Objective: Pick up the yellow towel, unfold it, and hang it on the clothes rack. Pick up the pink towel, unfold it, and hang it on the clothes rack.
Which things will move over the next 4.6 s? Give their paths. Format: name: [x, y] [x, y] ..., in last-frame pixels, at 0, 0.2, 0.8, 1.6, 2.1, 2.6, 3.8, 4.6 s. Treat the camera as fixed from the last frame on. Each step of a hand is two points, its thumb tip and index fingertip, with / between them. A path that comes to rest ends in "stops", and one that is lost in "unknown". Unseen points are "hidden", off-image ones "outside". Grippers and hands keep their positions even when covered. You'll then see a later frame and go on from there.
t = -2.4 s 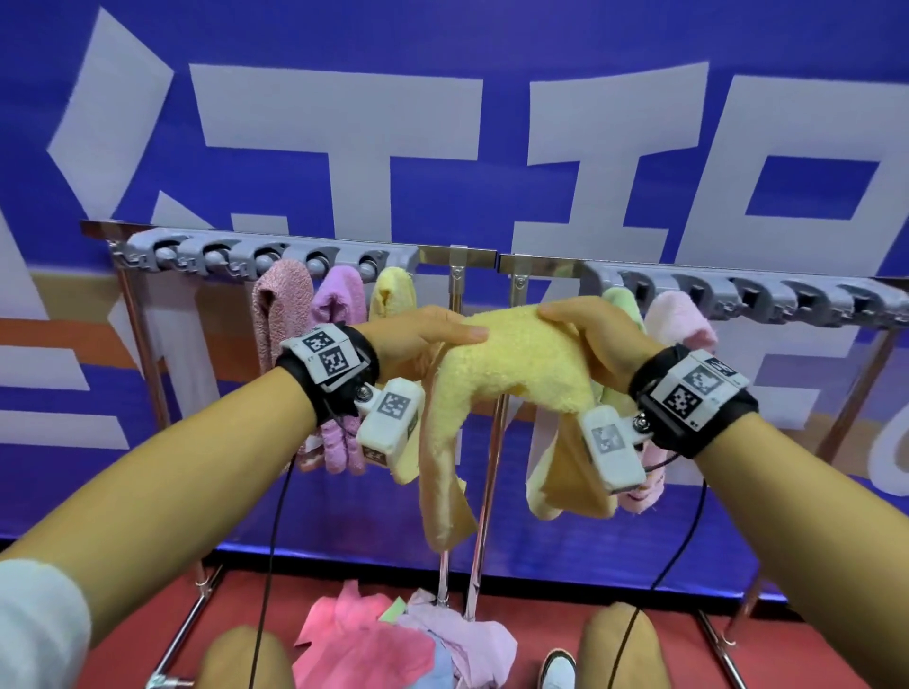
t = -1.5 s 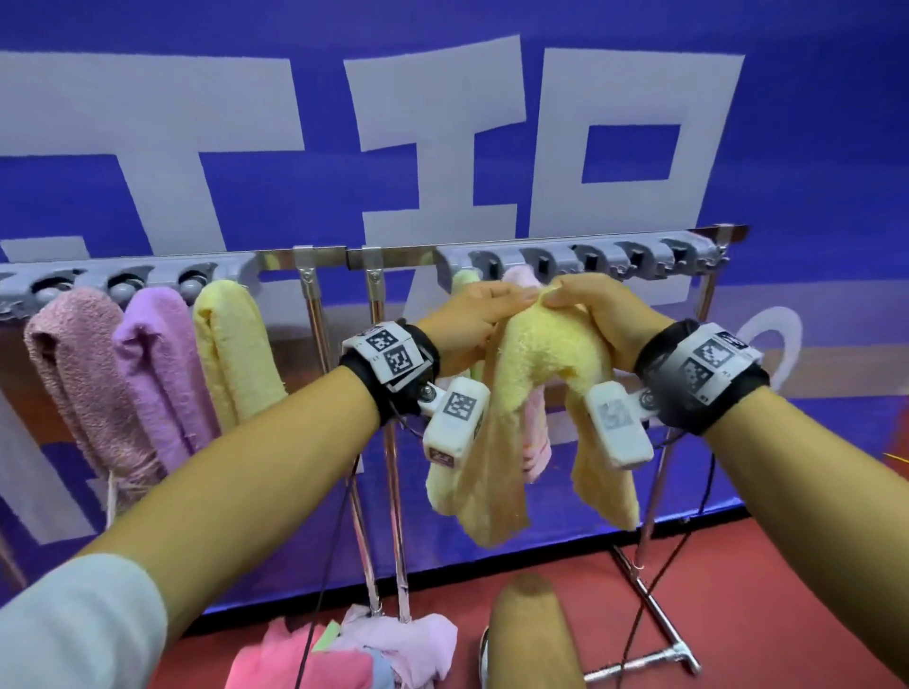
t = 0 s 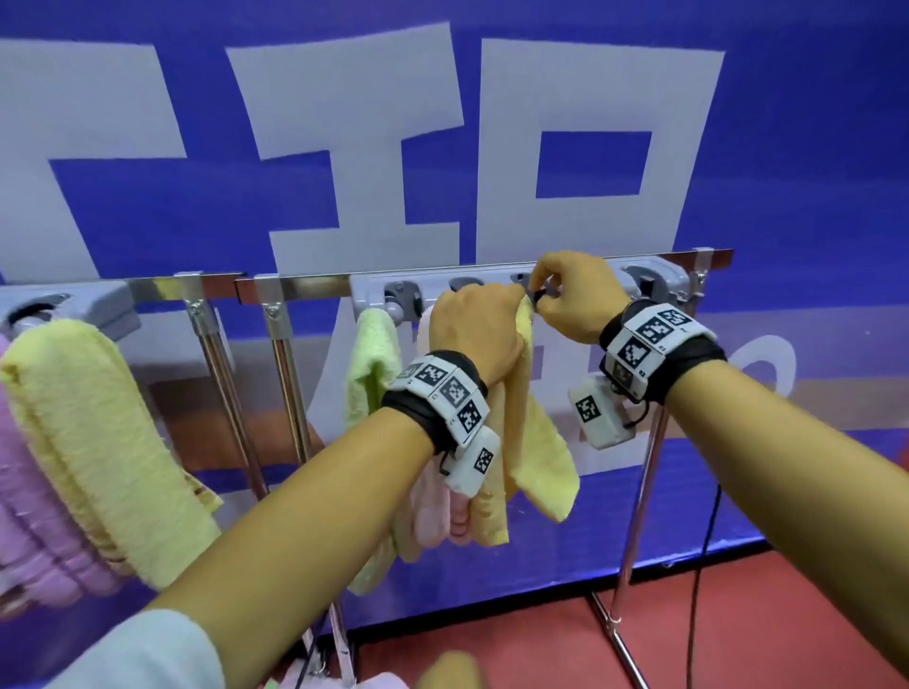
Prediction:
yellow towel: [523, 419] [517, 434] [506, 447] [460, 445] [460, 445] hidden hidden hidden
left hand: [519, 301]/[515, 305] [523, 324]/[527, 299] [511, 356]/[526, 314] [165, 581]/[190, 501] [151, 679]/[163, 610] outside/[153, 684] outside outside
right hand: [537, 298]/[530, 298] [543, 325]/[522, 303] [517, 331]/[496, 290] [160, 571]/[172, 502] [152, 672]/[157, 614] outside/[156, 674] outside outside

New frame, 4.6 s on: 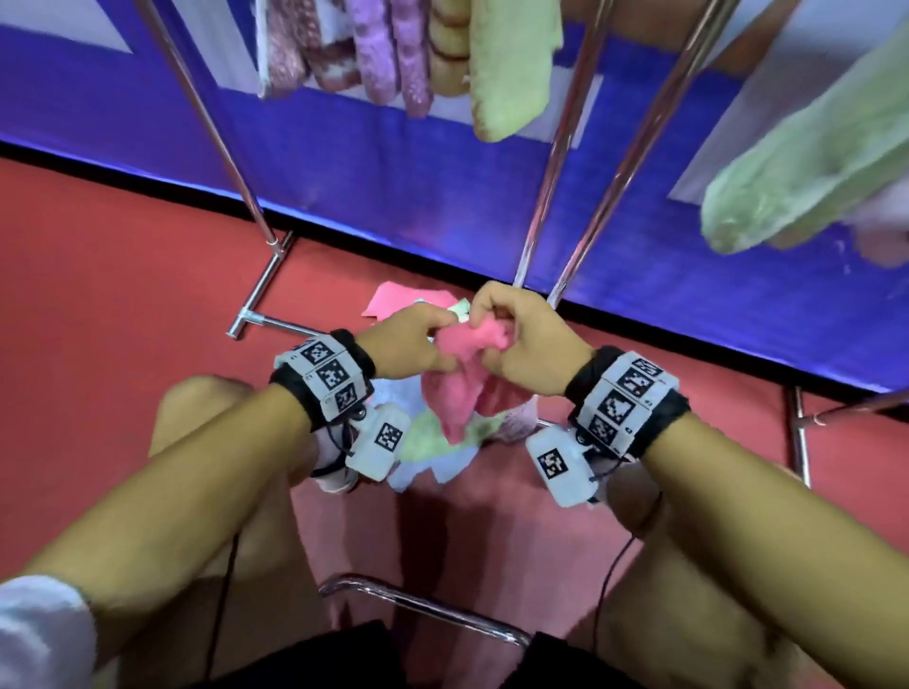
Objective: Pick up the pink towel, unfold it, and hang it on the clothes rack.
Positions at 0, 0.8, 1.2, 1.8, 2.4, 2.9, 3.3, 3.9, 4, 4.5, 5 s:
bright pink towel: [463, 376] [441, 444] [435, 465] [481, 451] [465, 459] [479, 449] [478, 429] [487, 418] [488, 413] [464, 416] [473, 424]
left hand: [459, 369]/[454, 356] [409, 393]/[386, 396] [462, 413]/[438, 410] [464, 396]/[450, 398] [489, 400]/[490, 403] [468, 427]/[458, 429] [429, 407]/[424, 394] [382, 374]/[399, 377] [384, 355]/[396, 361] [453, 345]/[442, 364] [480, 365]/[484, 345]
right hand: [490, 355]/[473, 331] [485, 409]/[500, 410] [454, 435]/[456, 365] [502, 395]/[490, 388] [489, 395]/[480, 394] [498, 376]/[494, 388] [531, 354]/[528, 363] [603, 351]/[597, 359] [600, 350]/[595, 361] [515, 380]/[502, 370] [493, 372]/[485, 371]

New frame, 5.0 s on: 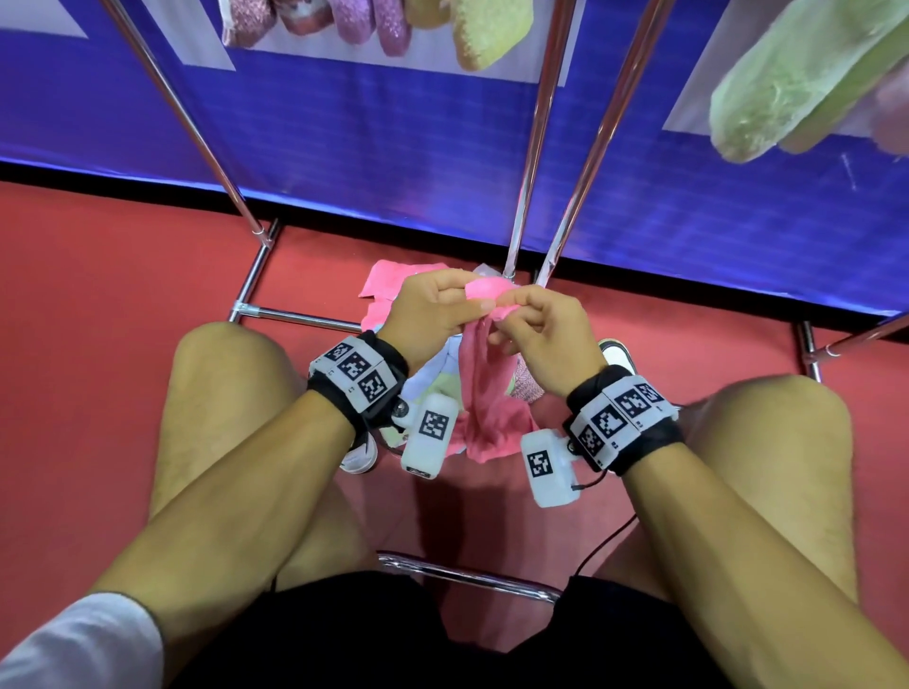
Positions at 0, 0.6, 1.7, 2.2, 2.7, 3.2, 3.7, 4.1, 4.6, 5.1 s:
bright pink towel: [489, 372] [484, 385] [488, 387] [491, 385] [481, 360] [481, 352] [490, 347] [493, 348] [493, 380] [494, 375]
left hand: [489, 312]/[491, 290] [484, 307]/[492, 295] [497, 328]/[502, 308] [487, 316]/[494, 294] [438, 284]/[440, 257] [418, 270]/[422, 270] [420, 265]/[423, 268] [436, 266]/[437, 270] [494, 309]/[495, 297] [493, 314]/[502, 296]
right hand: [504, 317]/[495, 315] [498, 321]/[493, 322] [495, 312]/[494, 325] [501, 328]/[506, 334] [525, 349]/[546, 365] [532, 307]/[527, 305] [550, 290]/[555, 293] [566, 292]/[566, 283] [521, 332]/[501, 316] [503, 319]/[504, 314]

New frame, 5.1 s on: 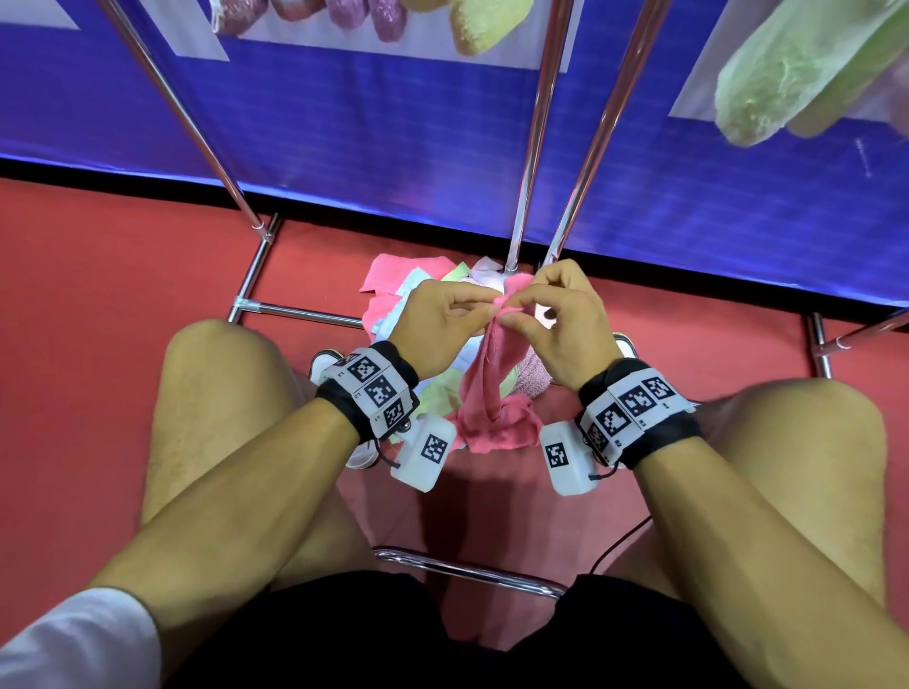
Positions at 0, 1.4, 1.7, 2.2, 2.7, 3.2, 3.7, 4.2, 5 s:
bright pink towel: [494, 372] [498, 372] [501, 365] [506, 347] [532, 232] hidden hidden hidden outside
left hand: [493, 309]/[502, 291] [499, 325]/[500, 297] [486, 300]/[485, 281] [480, 259]/[482, 238] outside unknown
right hand: [503, 314]/[504, 309] [514, 334]/[518, 294] [509, 319]/[530, 308] [534, 260]/[541, 246] outside unknown

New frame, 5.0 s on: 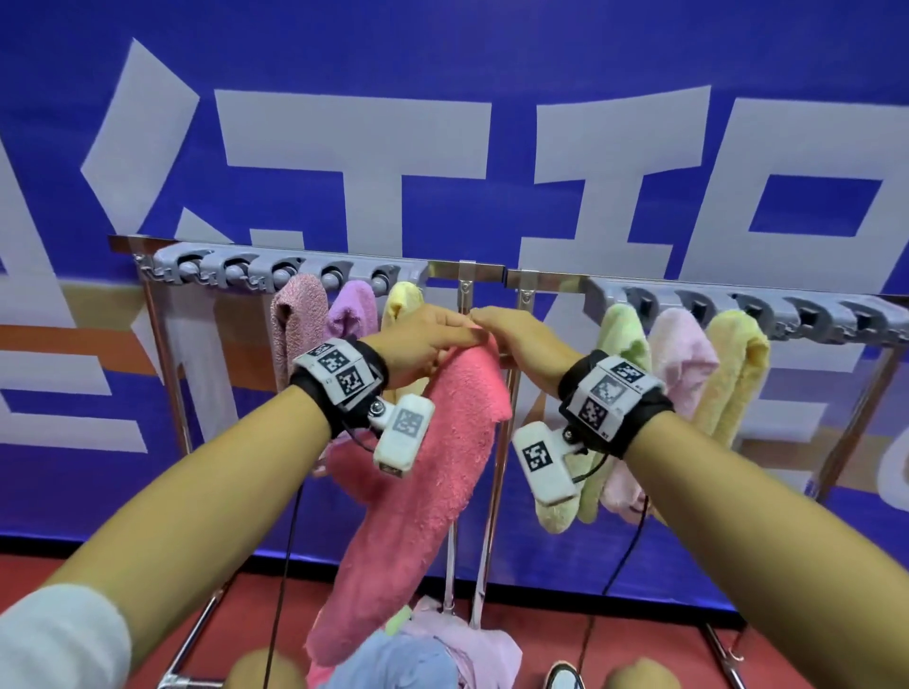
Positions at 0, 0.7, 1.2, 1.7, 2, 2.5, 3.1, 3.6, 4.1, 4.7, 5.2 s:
bright pink towel: [433, 469] [492, 392] [464, 469] [498, 402] [517, 401] [629, 447] [813, 486] [842, 466] [832, 383] [823, 370] [784, 418]
left hand: [493, 336]/[495, 350] [488, 352]/[484, 358] [512, 327]/[507, 343] [511, 326]/[520, 335] [530, 324]/[528, 339] [655, 350]/[651, 362] [795, 363]/[802, 361] [853, 410]/[854, 415] [813, 325]/[799, 317] [786, 325]/[786, 309] [795, 334]/[795, 320]
right hand: [468, 316]/[458, 340] [539, 304]/[567, 316] [493, 335]/[479, 351] [522, 323]/[533, 346] [532, 324]/[521, 340] [664, 328]/[652, 338] [832, 360]/[874, 349] [834, 356]/[855, 344] [837, 327]/[815, 337] [824, 287]/[816, 303] [806, 355]/[792, 323]

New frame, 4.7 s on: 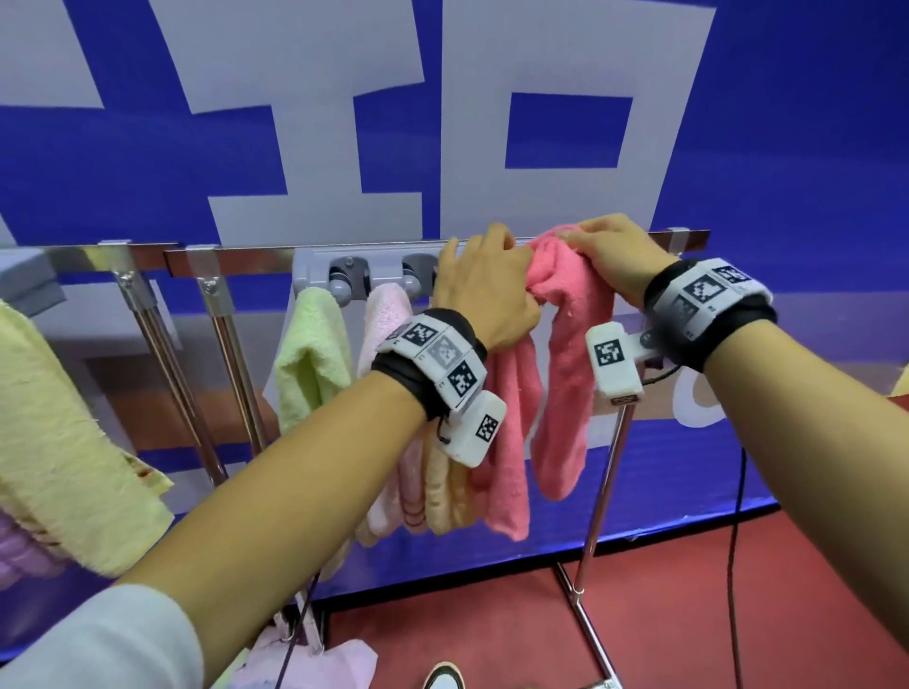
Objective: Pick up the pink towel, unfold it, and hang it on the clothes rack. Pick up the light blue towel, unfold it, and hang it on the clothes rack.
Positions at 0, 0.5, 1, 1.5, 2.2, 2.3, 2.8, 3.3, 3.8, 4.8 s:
bright pink towel: [557, 341] [525, 404] [532, 412] [521, 410] [474, 535] [474, 535] [474, 535] [474, 535] [474, 535] hidden
left hand: [519, 289]/[523, 267] [529, 299]/[533, 279] [547, 317]/[549, 278] [526, 333]/[530, 285] [333, 337]/[344, 294] [287, 360]/[301, 307] [100, 541]/[110, 439] [98, 601]/[104, 507] [139, 646]/[152, 554] outside/[135, 652]
right hand: [554, 236]/[548, 257] [538, 325]/[528, 284] [556, 330]/[551, 309] [549, 303]/[540, 275] [333, 354]/[368, 269] [272, 372]/[320, 290] [84, 537]/[131, 427] [124, 592]/[146, 496] [181, 611]/[208, 532] outside

